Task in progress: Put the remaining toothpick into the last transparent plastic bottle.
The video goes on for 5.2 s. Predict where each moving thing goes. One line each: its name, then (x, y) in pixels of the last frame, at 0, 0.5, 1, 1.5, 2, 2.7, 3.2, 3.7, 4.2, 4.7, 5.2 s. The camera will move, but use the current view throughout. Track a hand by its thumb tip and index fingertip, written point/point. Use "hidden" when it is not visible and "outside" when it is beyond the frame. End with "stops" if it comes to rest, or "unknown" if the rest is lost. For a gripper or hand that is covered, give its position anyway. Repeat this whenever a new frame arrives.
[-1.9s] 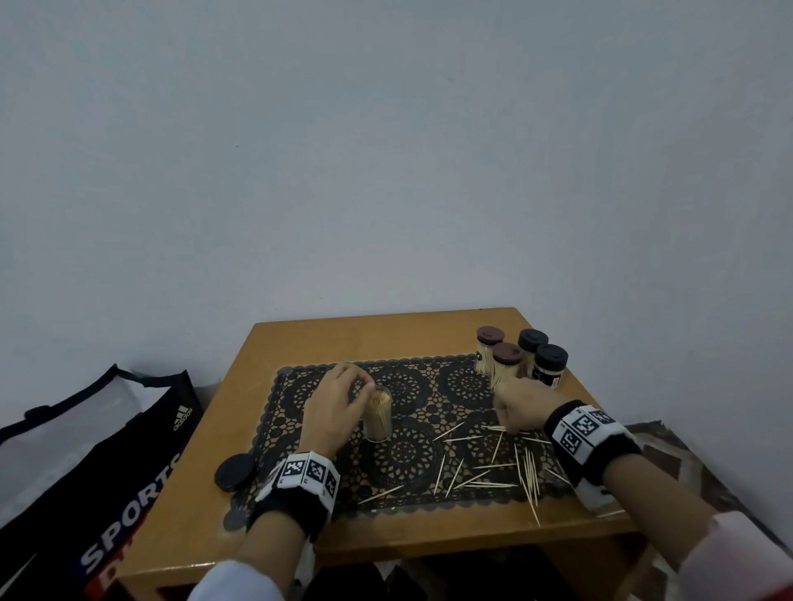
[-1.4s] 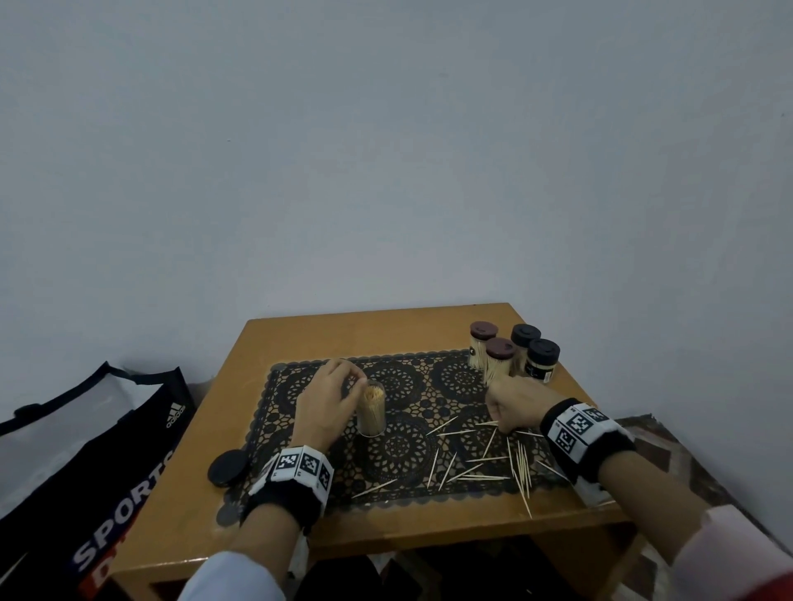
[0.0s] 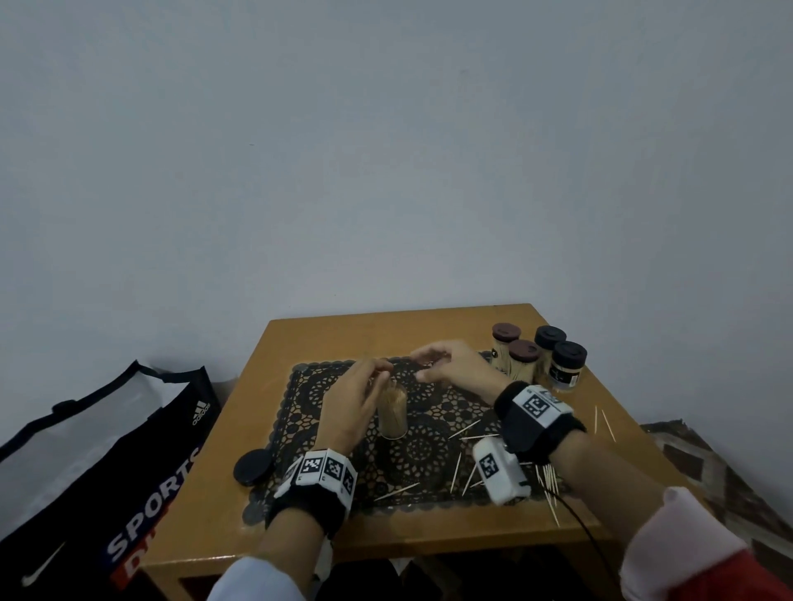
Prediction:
wooden toothpicks: (465, 429) (464, 430) (466, 432) (405, 363) hidden hidden hidden hidden hidden hidden hidden
wooden toothpicks: (462, 475) (462, 475) (462, 475) (462, 475) (462, 475) (470, 483) (469, 483) (459, 416) (395, 365) hidden hidden
left hand: (387, 374)/(391, 370) (389, 379)/(390, 380) (388, 385)/(390, 381) (377, 387)/(389, 382) (389, 380)/(390, 378) (389, 383)/(389, 385) (389, 384)/(388, 385) (389, 385)/(390, 385) (381, 376)/(384, 373) (395, 379)/(398, 375) (392, 389)/(389, 388)
right hand: (420, 380)/(414, 361) (478, 441)/(463, 424) (476, 424)/(476, 429) (399, 371)/(404, 368) (427, 411)/(418, 392) (471, 479)/(467, 472) (480, 476)/(480, 477) (453, 406)/(446, 409) (394, 365)/(388, 364) (393, 393)/(393, 395) (561, 397)/(573, 398)

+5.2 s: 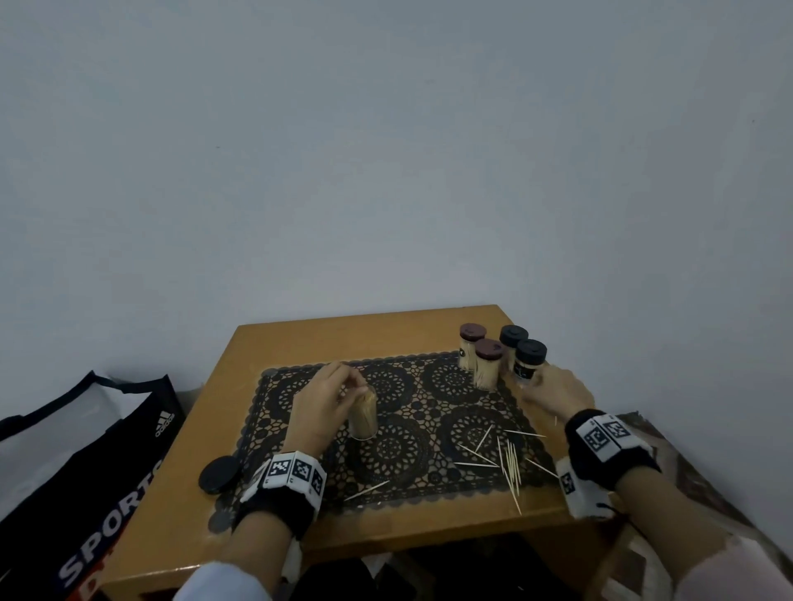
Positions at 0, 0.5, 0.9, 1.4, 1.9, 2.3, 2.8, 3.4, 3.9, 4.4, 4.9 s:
wooden toothpicks: (548, 414) (536, 414) (536, 415) (528, 415) (515, 432) (450, 387) (360, 379) hidden hidden hidden hidden
left hand: (362, 390)/(360, 389) (361, 390)/(360, 391) (361, 390)/(361, 392) (361, 388)/(361, 391) (362, 387)/(361, 390) (353, 381)/(361, 378) (352, 371)/(355, 357) (358, 381)/(360, 359) (358, 382)/(360, 365) stops
right hand: (524, 392)/(536, 393) (545, 391)/(543, 391) (548, 397)/(545, 395) (535, 417)/(528, 418) (525, 430)/(525, 430) (453, 389)/(443, 387) (359, 388)/(361, 387) (516, 450)/(463, 440) (518, 466)/(483, 445) (513, 461)/(504, 456) (513, 458)/(514, 460)

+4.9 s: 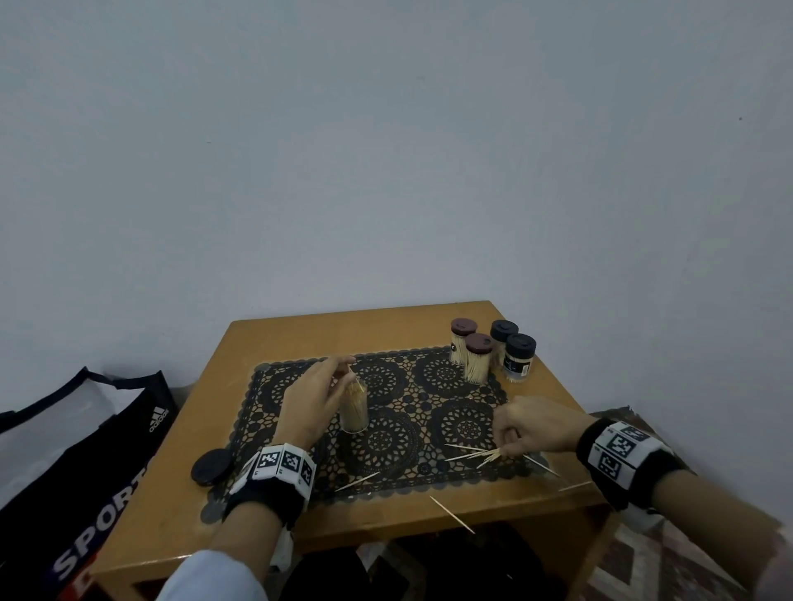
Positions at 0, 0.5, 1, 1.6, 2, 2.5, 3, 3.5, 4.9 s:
bunch of wooden toothpicks: (491, 456) (490, 454) (484, 443) (441, 398) (369, 375) (347, 377) (353, 380) hidden hidden
wooden toothpick: hidden hidden hidden hidden (436, 421) (436, 421) (436, 422) (437, 423) (361, 365)
left hand: (351, 375)/(352, 361) (351, 374)/(351, 360) (353, 380)/(356, 376) (350, 383)/(353, 374) (342, 382)/(349, 380) (341, 370)/(338, 358) (343, 372)/(342, 367) (359, 377)/(357, 360) (353, 380)/(351, 376)
right hand: (500, 449)/(501, 451) (502, 449)/(504, 452) (494, 431)/(495, 433) (439, 391)/(442, 397) (369, 371)/(369, 374) (358, 374)/(357, 380) (362, 371)/(359, 369) (421, 407)/(427, 402) (362, 355)/(363, 347)

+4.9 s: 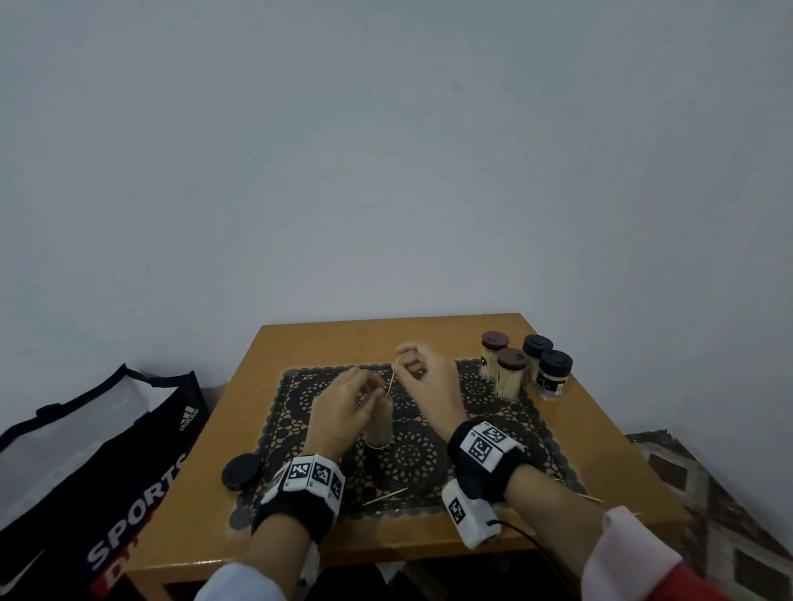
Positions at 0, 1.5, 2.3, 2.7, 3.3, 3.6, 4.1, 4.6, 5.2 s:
wooden toothpicks: (385, 496) (393, 369) hidden hidden hidden hidden hidden hidden hidden
wooden toothpicks: hidden hidden (492, 468) (491, 469) (488, 467) (490, 469) (414, 370) (388, 397) (390, 394)
left hand: (382, 391)/(381, 388) (368, 386)/(377, 384) (378, 392)/(380, 386) (375, 395)/(383, 392) (375, 395)/(382, 392) (380, 393)/(383, 392) (405, 435)/(398, 399) (409, 433)/(395, 399) (405, 406)/(395, 369)
right hand: (392, 367)/(393, 358) (389, 369)/(388, 351) (501, 478)/(486, 449) (500, 469)/(500, 469) (510, 464)/(498, 466) (508, 468)/(501, 466) (418, 378)/(413, 363) (384, 404)/(388, 400) (399, 397)/(400, 392)

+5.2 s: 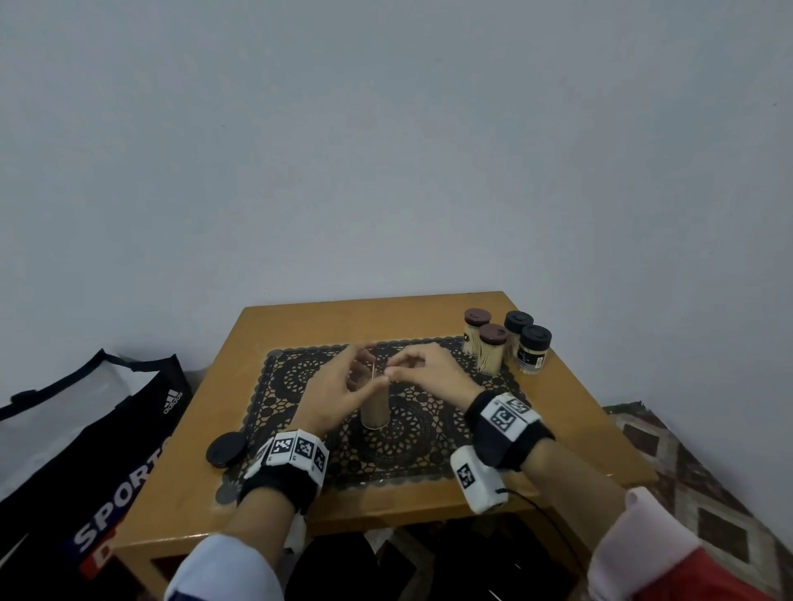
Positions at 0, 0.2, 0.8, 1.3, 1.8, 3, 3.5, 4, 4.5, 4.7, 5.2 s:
wooden toothpicks: hidden (508, 445) (520, 445) (515, 439) (532, 439) hidden hidden hidden hidden hidden hidden
wooden toothpick: hidden hidden (590, 480) (590, 480) (590, 480) (590, 480) (590, 480) (587, 484) (491, 441) (406, 362) hidden
left hand: (389, 381)/(379, 346) (374, 361)/(375, 354) (374, 378)/(372, 379) (374, 379)/(372, 381) (374, 379)/(375, 372) (369, 361)/(375, 352) (373, 372)/(387, 364) (378, 375)/(381, 368) (376, 372)/(375, 374) (358, 352)/(366, 359) (263, 442)/(242, 417)
right hand: (382, 373)/(384, 368) (442, 413)/(442, 411) (537, 452)/(531, 445) (534, 442)/(531, 443) (547, 447)/(544, 443) (371, 375)/(372, 358) (556, 453)/(552, 445) (587, 482)/(584, 485) (490, 445)/(480, 437) (409, 366)/(405, 350) (363, 375)/(359, 371)

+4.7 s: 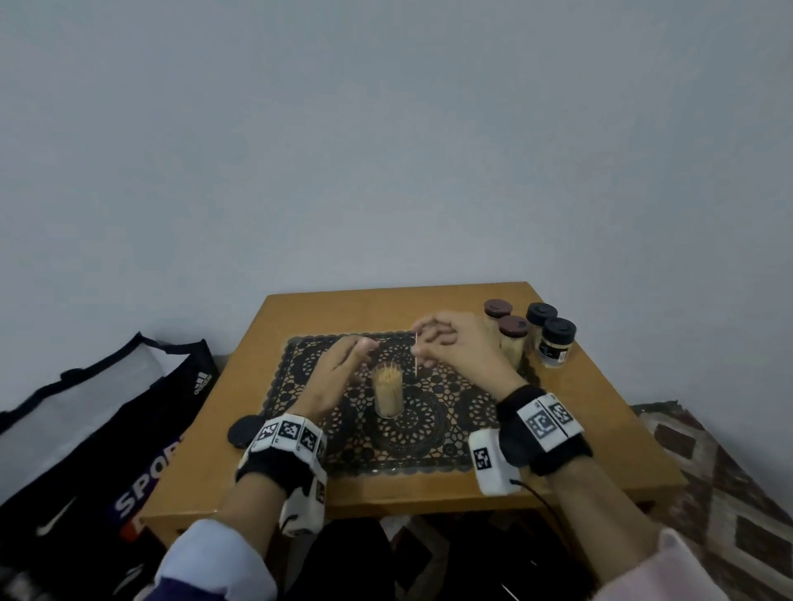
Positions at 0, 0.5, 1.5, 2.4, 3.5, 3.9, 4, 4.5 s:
clear plastic toothpick bottle: (389, 390) (389, 390) (387, 395) (370, 384) (320, 315) (314, 314) stops
black round lid: (244, 431) (241, 433) (385, 364) (369, 356) (317, 294) stops
brown-lidded toothpick bottle: (512, 341) (512, 341) (512, 341) (508, 346) (357, 299) (359, 305) stops
brown-lidded toothpick bottle: (496, 318) (496, 318) (496, 318) (496, 318) (496, 318) (486, 328) (486, 325) (401, 301)
left hand: (371, 341)/(380, 347) (278, 426)/(260, 400) (396, 383)/(398, 362) (378, 380)/(389, 353) (319, 307)/(327, 284) (359, 301)/(368, 285) stops
right hand: (420, 356)/(417, 340) (376, 363)/(372, 359) (387, 399)/(391, 394) (488, 318)/(495, 309) (352, 309)/(354, 288) (475, 325)/(467, 310) (478, 319)/(471, 308) (393, 307)/(391, 298)

